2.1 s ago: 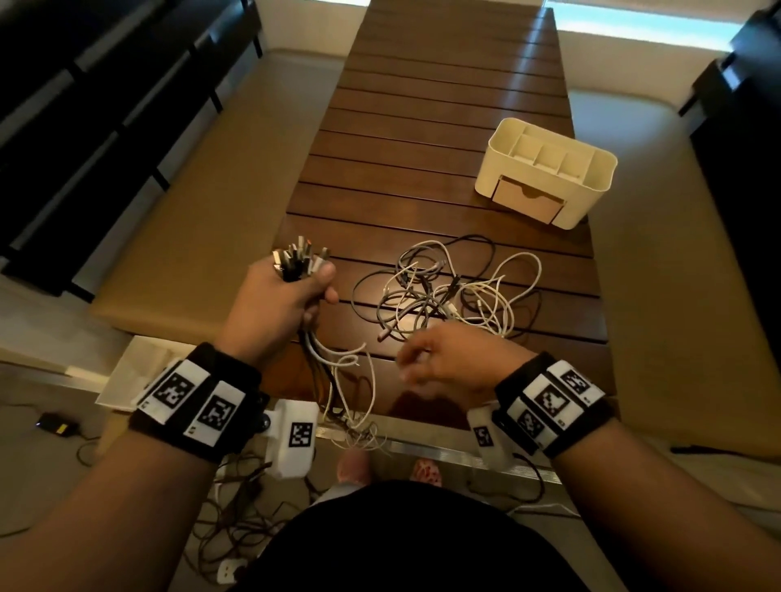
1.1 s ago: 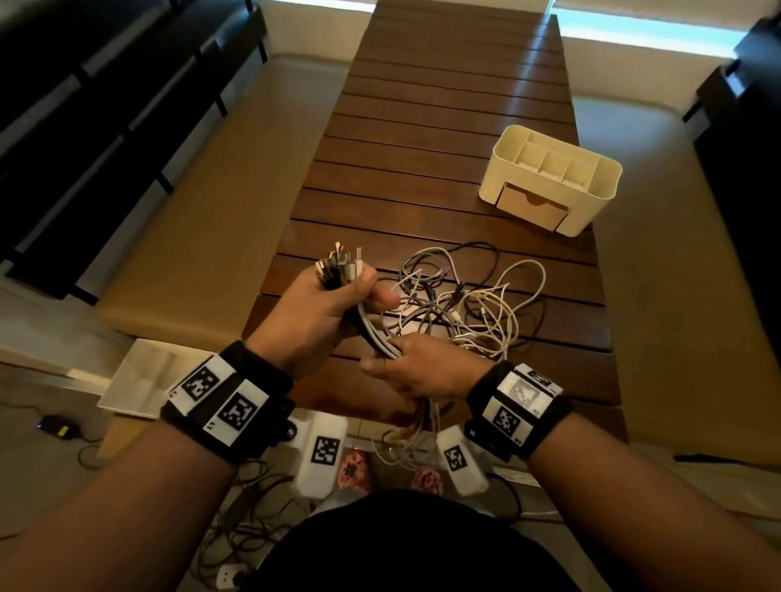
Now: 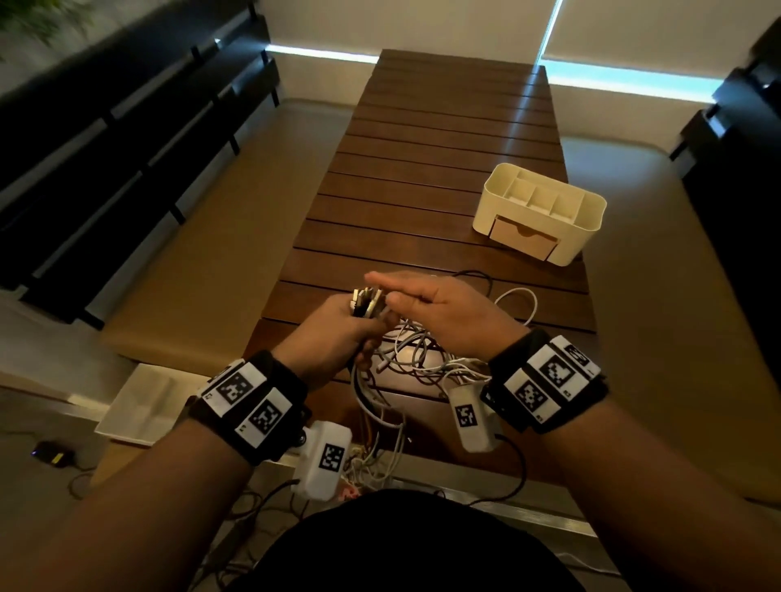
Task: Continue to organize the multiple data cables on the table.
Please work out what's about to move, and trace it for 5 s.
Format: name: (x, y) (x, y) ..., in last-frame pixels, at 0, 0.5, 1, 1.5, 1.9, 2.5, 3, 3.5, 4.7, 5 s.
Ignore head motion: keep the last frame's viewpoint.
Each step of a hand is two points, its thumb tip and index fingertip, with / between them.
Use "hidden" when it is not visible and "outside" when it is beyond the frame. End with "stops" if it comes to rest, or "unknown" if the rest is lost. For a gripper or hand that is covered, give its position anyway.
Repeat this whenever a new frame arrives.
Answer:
bundle of data cables with gathered plugs: (364, 360) (356, 346) (352, 355) (345, 357) (343, 358) (348, 359) (350, 348) (358, 345) (373, 346) (372, 342)
tangle of black and white cables: (445, 336) (445, 336) (441, 310) (423, 288) (430, 302) (439, 318) (435, 308) (431, 297) (419, 286) (422, 281)
white data cable: hidden hidden hidden hidden hidden (465, 352) (465, 333) (462, 311) (409, 275) (394, 294)
left hand: (396, 320)/(392, 330) (354, 308)/(374, 298) (353, 296)/(369, 302) (347, 299)/(362, 304) (348, 300)/(361, 304) (357, 302)/(368, 307) (360, 293)/(374, 300) (370, 292)/(380, 298) (397, 294)/(399, 302) (389, 286)/(395, 294)
right hand: (390, 296)/(369, 273) (450, 360)/(449, 343) (435, 383)/(445, 359) (445, 300)/(450, 305) (460, 314)/(455, 316) (463, 358)/(465, 353) (474, 336)/(475, 340) (461, 312)/(459, 308) (409, 293)/(417, 279) (394, 309)/(398, 298)

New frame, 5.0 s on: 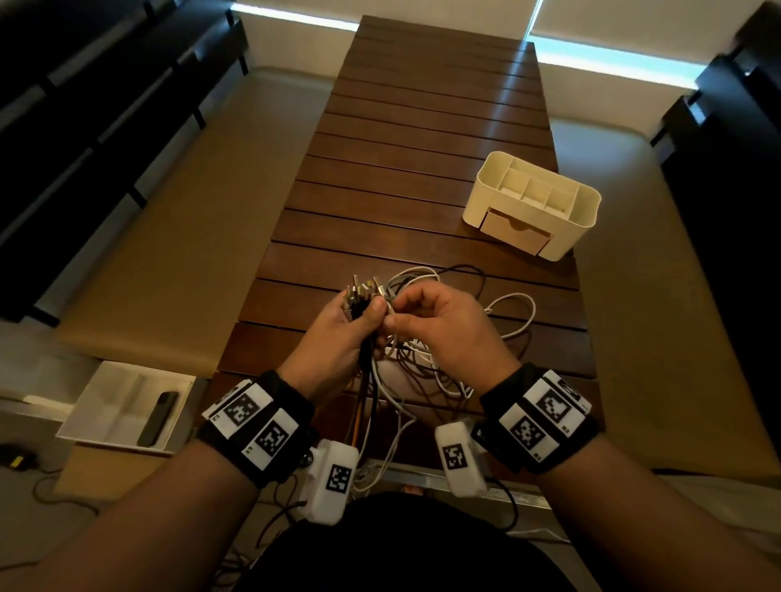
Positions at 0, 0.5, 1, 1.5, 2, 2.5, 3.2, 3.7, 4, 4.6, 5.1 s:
bundle of data cables with gathered plugs: (365, 359) (364, 357) (353, 349) (338, 345) (355, 372) (286, 366) (350, 366) (301, 362) (332, 369) (279, 360) (300, 352)
white data cable: (388, 305) (382, 308) (370, 328) (389, 348) (401, 328) (406, 327) (394, 359) (376, 266) (386, 309) (348, 285) (375, 295)
left hand: (383, 298)/(389, 303) (389, 297)/(392, 298) (366, 290)/(371, 304) (337, 275)/(338, 286) (405, 340)/(387, 342) (324, 305)/(311, 310) (402, 319)/(382, 328) (339, 313)/(318, 321) (384, 327)/(370, 334) (320, 306)/(297, 314) (343, 299)/(323, 307)
right hand: (388, 322)/(392, 310) (381, 320)/(378, 307) (369, 338)/(378, 356) (407, 351)/(414, 364) (397, 333)/(399, 333) (481, 299)/(492, 306) (408, 290)/(405, 296) (446, 286)/(441, 281) (385, 309)/(372, 286) (454, 271)/(452, 270) (420, 299)/(427, 317)

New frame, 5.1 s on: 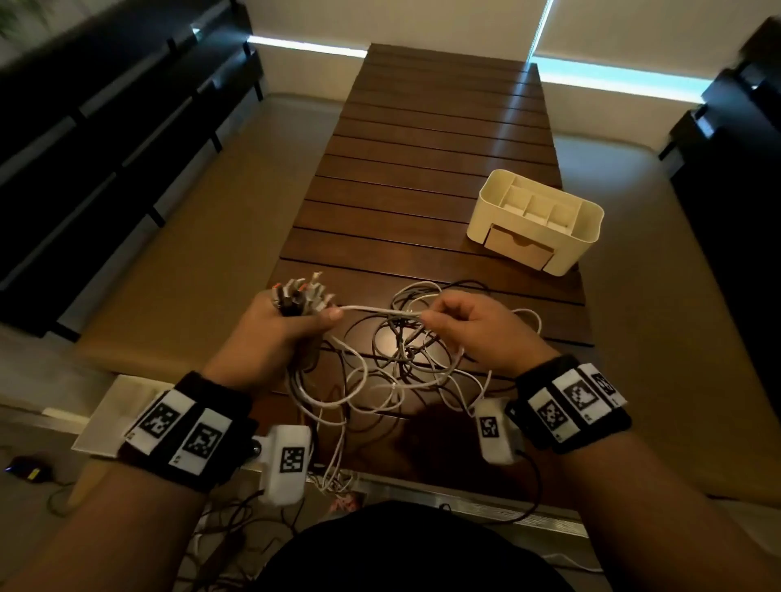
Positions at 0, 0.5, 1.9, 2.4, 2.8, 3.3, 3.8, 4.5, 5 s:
bundle of data cables with gathered plugs: (303, 366) (324, 367) (313, 383) (306, 374) (318, 387) (357, 410) (334, 390) (345, 395) (345, 399)
white data cable: (376, 311) (390, 318) (397, 330) (391, 437) (412, 442) (398, 468) (392, 495) (421, 485) (411, 497)
left hand: (344, 315)/(326, 323) (369, 309)/(368, 303) (360, 320)/(336, 338) (345, 312)/(344, 318) (357, 329)/(352, 336) (405, 361)/(403, 362) (373, 335)/(353, 347) (387, 341)/(365, 351) (390, 345)/(367, 354)
right hand: (420, 315)/(427, 332) (413, 316)/(412, 320) (444, 340)/(446, 360) (431, 495)/(435, 510) (422, 494)/(419, 500) (399, 429)/(390, 376) (423, 495)/(423, 506) (471, 454)/(455, 464) (461, 535)/(439, 513)

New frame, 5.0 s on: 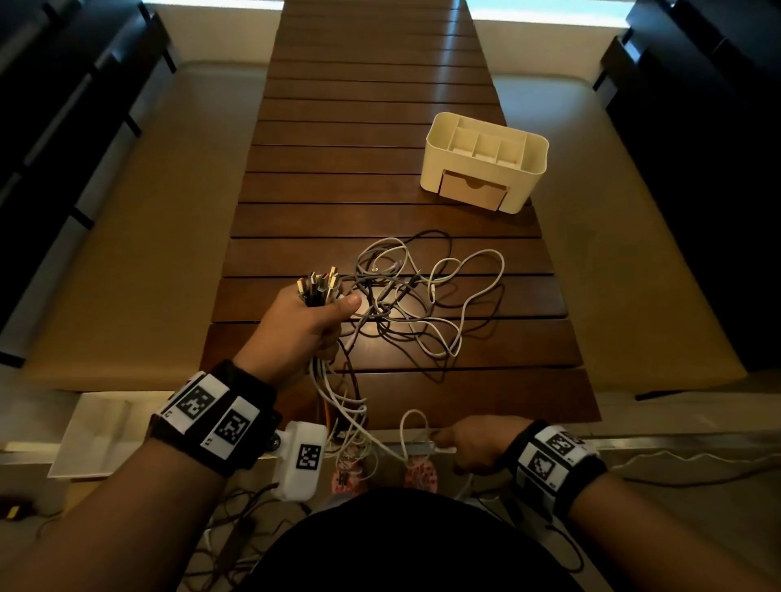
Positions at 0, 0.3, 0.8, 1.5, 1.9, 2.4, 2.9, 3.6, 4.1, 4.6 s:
bundle of data cables with gathered plugs: (323, 359) (322, 365) (347, 368) (368, 353) (329, 328) (289, 347) (269, 344) (315, 301) (323, 317) (337, 317)
tangle of black and white cables: (417, 295) (417, 295) (417, 295) (417, 295) (417, 295) (380, 282) (382, 275) (344, 266) (364, 319) (406, 336)
white data cable: (405, 439) (396, 444) (392, 418) hidden hidden hidden hidden hidden hidden hidden
grey data cable: hidden hidden hidden hidden hidden hidden (349, 320) (373, 231) (340, 267) (353, 251)
left hand: (360, 299)/(338, 311) (356, 307)/(337, 316) (386, 313)/(376, 320) (384, 310)/(392, 297) (352, 263)/(350, 264) (314, 284)/(303, 289) (293, 278)/(280, 290) (322, 239)/(321, 251) (329, 252)/(335, 256) (346, 249)/(351, 248)
right hand: (457, 465)/(434, 451) (434, 458)/(422, 462) (402, 405)/(389, 344) (351, 399)/(353, 398) (412, 329)/(413, 310) (402, 306)/(408, 309) (350, 335)/(349, 333) (375, 235)/(369, 218) (341, 272)/(336, 263) (362, 246)/(350, 232)

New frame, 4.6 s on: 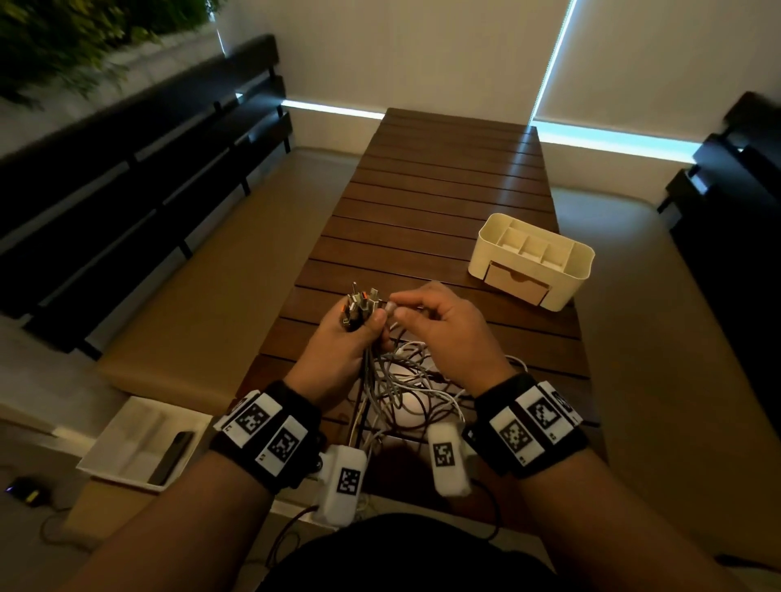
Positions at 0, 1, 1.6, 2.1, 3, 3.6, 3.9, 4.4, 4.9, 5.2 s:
bundle of data cables with gathered plugs: (365, 366) (370, 349) (336, 331) (333, 327) (349, 359) (285, 330) (353, 356) (298, 323) (337, 323) (359, 326)
tangle of black and white cables: (412, 383) (418, 368) stops
grey data cable: (390, 312) (415, 297) (395, 277) (393, 315) (394, 310) (397, 301) (402, 305) (390, 259) (406, 305) (409, 281)
left hand: (385, 309)/(390, 310) (415, 305)/(405, 287) (359, 276)/(360, 262) (364, 283)/(356, 261) (387, 312)/(382, 300) (308, 263)/(304, 250) (397, 314)/(395, 297) (321, 268)/(319, 257) (365, 265)/(363, 246) (390, 280)/(393, 269)
right hand: (399, 309)/(391, 296) (415, 297)/(411, 294) (419, 295)/(416, 308) (435, 307)/(435, 312) (404, 308)/(401, 315) (458, 292)/(455, 299) (411, 294)/(407, 298) (472, 271)/(467, 279) (426, 306)/(430, 315) (426, 283)/(429, 298)

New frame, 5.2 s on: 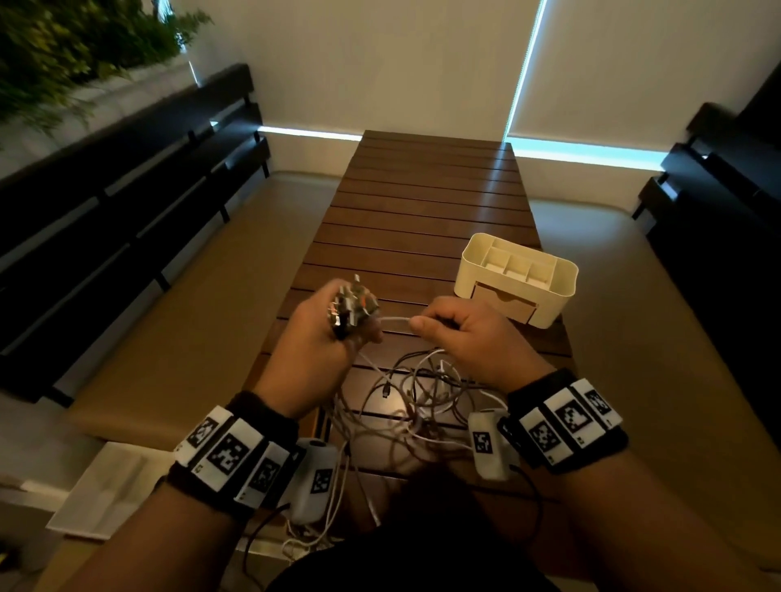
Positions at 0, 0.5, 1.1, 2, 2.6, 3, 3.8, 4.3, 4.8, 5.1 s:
bundle of data cables with gathered plugs: (344, 372) (308, 379) (356, 398) (209, 454) (213, 452) (246, 451) (308, 442) (311, 451) (302, 430) (303, 420)
tangle of black and white cables: (437, 393) (445, 380) (423, 401) (423, 401) (423, 401) (423, 401) (436, 399) (432, 396) (426, 382) (422, 387)
grey data cable: (394, 320) (395, 292) (408, 356) (336, 513) hidden hidden hidden hidden hidden hidden
left hand: (375, 320)/(377, 310) (338, 324)/(333, 316) (402, 357)/(392, 342) (252, 373)/(255, 381) (258, 385)/(250, 396) (290, 384)/(285, 390) (340, 374)/(330, 382) (332, 378)/(321, 387) (330, 365)/(322, 370) (337, 357)/(330, 362)
right hand: (412, 320)/(416, 335) (453, 271)/(442, 291) (422, 345)/(417, 356) (383, 485)/(401, 496) (359, 480)/(375, 483) (361, 494)/(362, 498) (460, 407)/(456, 401) (447, 386)/(457, 372) (444, 307)/(438, 312) (492, 367)/(489, 361)

